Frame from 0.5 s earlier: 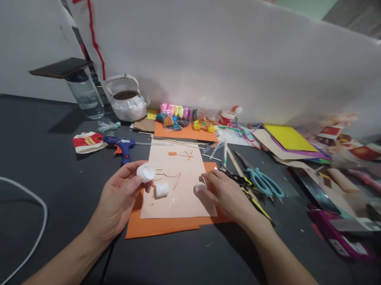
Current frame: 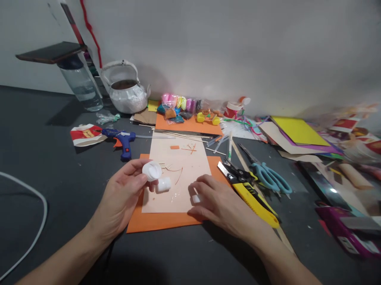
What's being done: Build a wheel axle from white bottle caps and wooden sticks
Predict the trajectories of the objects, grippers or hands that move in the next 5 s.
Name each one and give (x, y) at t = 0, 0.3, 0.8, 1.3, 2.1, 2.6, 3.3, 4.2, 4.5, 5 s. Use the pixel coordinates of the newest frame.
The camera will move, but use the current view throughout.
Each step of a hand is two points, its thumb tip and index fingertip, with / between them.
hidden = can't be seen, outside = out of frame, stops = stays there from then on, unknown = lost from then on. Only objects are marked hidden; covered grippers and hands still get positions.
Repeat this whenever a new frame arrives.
white bottle cap: (152, 171) (152, 173) (164, 184) (165, 185) (178, 201) stops
white bottle cap: (195, 199) (201, 193) (196, 197) (200, 194) (193, 205) (192, 205) stops
left hand: (150, 170)/(152, 162) (152, 172)/(152, 164) (163, 186)/(165, 174) (166, 186)/(167, 176) (177, 208)/(177, 190) (182, 212)/(181, 192) (180, 213)/(181, 192) (182, 207)/(181, 192) (182, 209)/(181, 192) (181, 213)/(182, 195)
right hand: (194, 202)/(194, 194) (200, 195)/(194, 183) (199, 203)/(191, 202) (201, 198)/(201, 201) (190, 219)/(192, 199) (187, 219)/(191, 200) (187, 217)/(191, 200) (186, 215)/(189, 193) (186, 215)/(188, 197) (186, 215)/(189, 197)

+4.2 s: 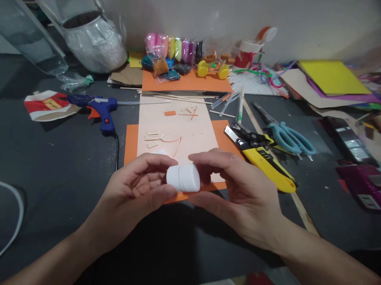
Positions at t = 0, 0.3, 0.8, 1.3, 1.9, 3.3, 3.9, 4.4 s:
left hand: (179, 185)/(178, 165) (179, 187)/(177, 165) (179, 192)/(178, 169) (179, 192)/(179, 169) (172, 175)/(174, 175) (181, 182)/(175, 174) (178, 179)/(175, 171) (177, 180)/(175, 170)
right hand: (184, 195)/(188, 166) (185, 194)/(187, 171) (185, 195)/(189, 171) (185, 194)/(188, 173) (186, 187)/(183, 166) (183, 187)/(184, 172) (184, 188)/(185, 171) (185, 192)/(185, 172)

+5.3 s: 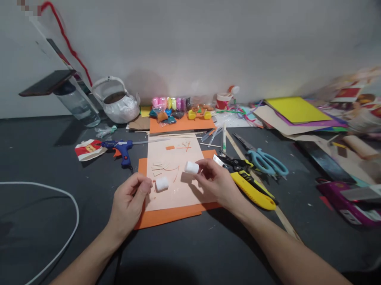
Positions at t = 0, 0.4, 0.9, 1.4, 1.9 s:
white bottle cap: (189, 167) (187, 167) (184, 181) (183, 180) (179, 183)
white bottle cap: (195, 169) (193, 169) (190, 180) (189, 180) (184, 183)
joined pair of white bottle caps: (162, 184) (162, 185) (167, 187) (170, 183) (169, 184)
left hand: (148, 179)/(149, 190) (162, 191)/(163, 173) (161, 192)/(165, 176) (171, 187)/(172, 180) (139, 171)/(146, 174)
right hand: (195, 173)/(194, 169) (194, 174)/(194, 169) (188, 186)/(193, 178) (187, 185)/(185, 175) (200, 168)/(201, 175)

